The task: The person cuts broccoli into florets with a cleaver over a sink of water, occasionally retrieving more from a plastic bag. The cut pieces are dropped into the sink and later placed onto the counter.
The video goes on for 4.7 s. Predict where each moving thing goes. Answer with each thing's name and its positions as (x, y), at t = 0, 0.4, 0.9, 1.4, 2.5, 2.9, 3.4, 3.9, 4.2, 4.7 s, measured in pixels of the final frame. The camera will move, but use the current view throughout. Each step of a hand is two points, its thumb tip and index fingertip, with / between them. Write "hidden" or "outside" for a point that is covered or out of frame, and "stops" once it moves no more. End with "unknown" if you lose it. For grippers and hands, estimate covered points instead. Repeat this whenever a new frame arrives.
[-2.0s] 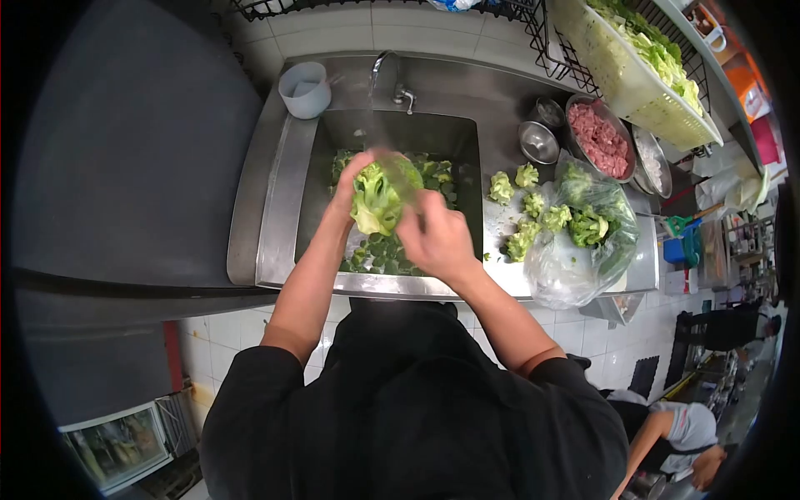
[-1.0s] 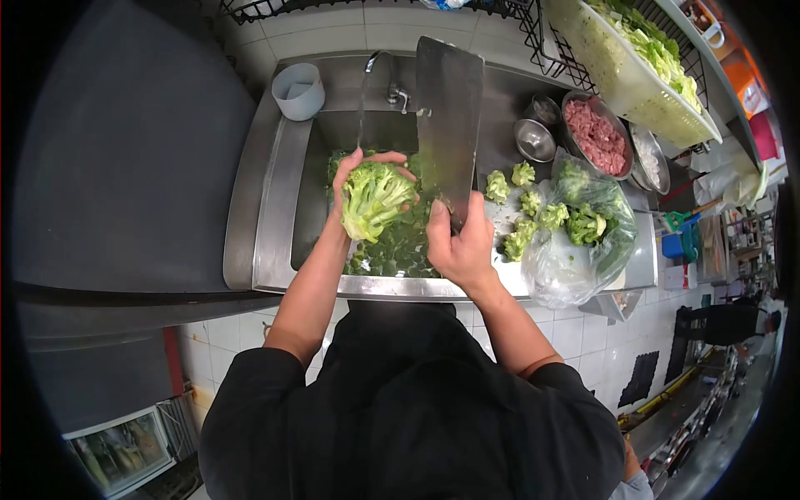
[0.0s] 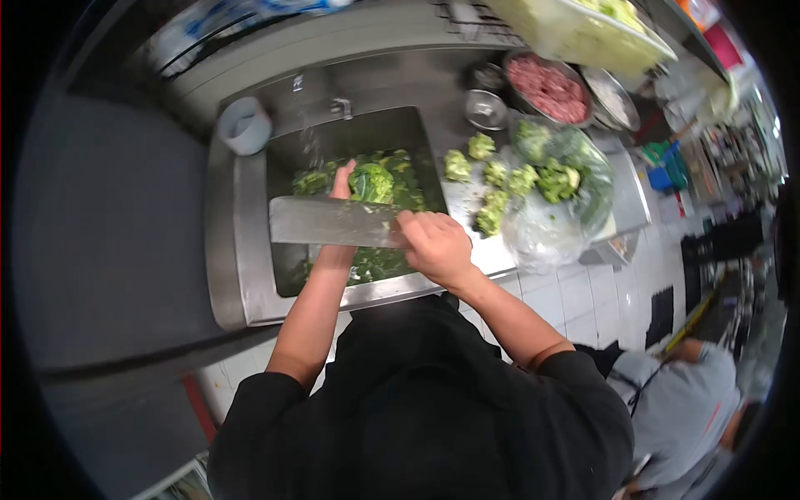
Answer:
steel cleaver: (342, 222) (454, 191) (396, 153) (327, 152) (385, 170) (393, 205) (452, 177) (489, 164) (468, 173) (373, 173)
broccoli head with pale stalk: (371, 187) (421, 200) (382, 201) (331, 215) (324, 219) (362, 178) (456, 161) (442, 169) (360, 230) (358, 191)
left hand: (352, 163)/(372, 174) (408, 162)/(421, 167) (372, 154)/(394, 161) (310, 166)/(335, 179) (300, 204)/(326, 204) (338, 172)/(354, 176) (424, 145)/(431, 161) (431, 141)/(448, 156) (372, 212)/(366, 217) (364, 205)/(351, 179)
right hand: (409, 236)/(404, 217) (484, 235)/(487, 227) (412, 223)/(417, 209) (350, 229)/(356, 216) (402, 212)/(408, 203) (413, 239)/(417, 229) (476, 230)/(477, 221) (493, 204)/(498, 194) (477, 213)/(482, 207) (403, 224)/(404, 199)

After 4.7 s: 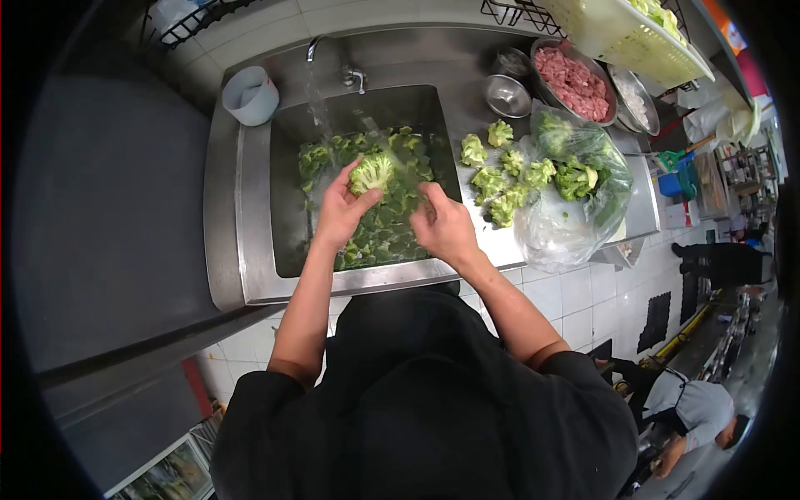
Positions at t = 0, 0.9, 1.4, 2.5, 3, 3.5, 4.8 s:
steel cleaver: (390, 156) (349, 156) (285, 213) (356, 134) (295, 157) (382, 136) (612, 238)
broccoli head with pale stalk: (371, 174) (313, 190) (340, 189) (319, 186) (331, 179) hidden hidden
left hand: (377, 190)/(365, 160) (328, 207)/(314, 171) (346, 222)/(332, 178) (327, 200)/(320, 165) (340, 194)/(325, 161) (334, 182)/(326, 176) (593, 170)/(578, 155)
right hand: (418, 213)/(422, 186) (381, 204)/(382, 176) (356, 220)/(347, 195) (384, 190)/(386, 164) (348, 209)/(348, 179) (385, 190)/(388, 175) (599, 268)/(598, 261)

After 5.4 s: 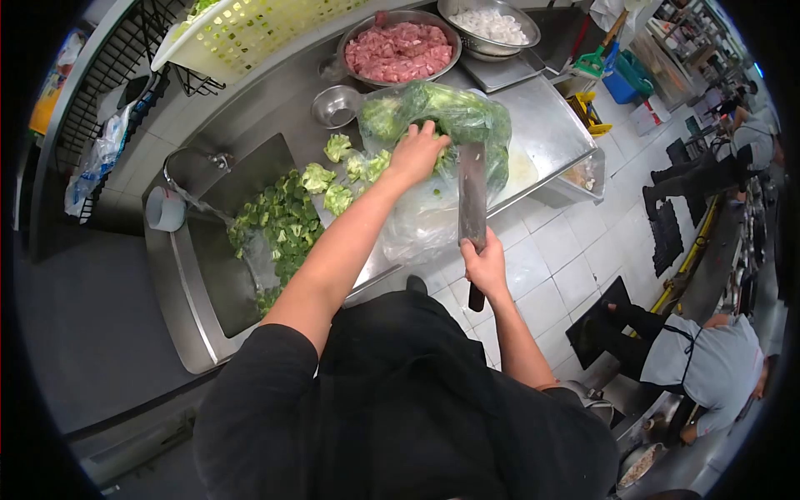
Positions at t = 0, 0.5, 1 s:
steel cleaver: (471, 197) (452, 204) (283, 217)
large broccoli head: (435, 155) (332, 166) (226, 244)
left hand: (430, 160)/(443, 142) (294, 193)/(282, 144) (191, 273)/(215, 234)
right hand: (464, 242)/(464, 236) (445, 247)/(447, 242) (305, 262)/(306, 249)

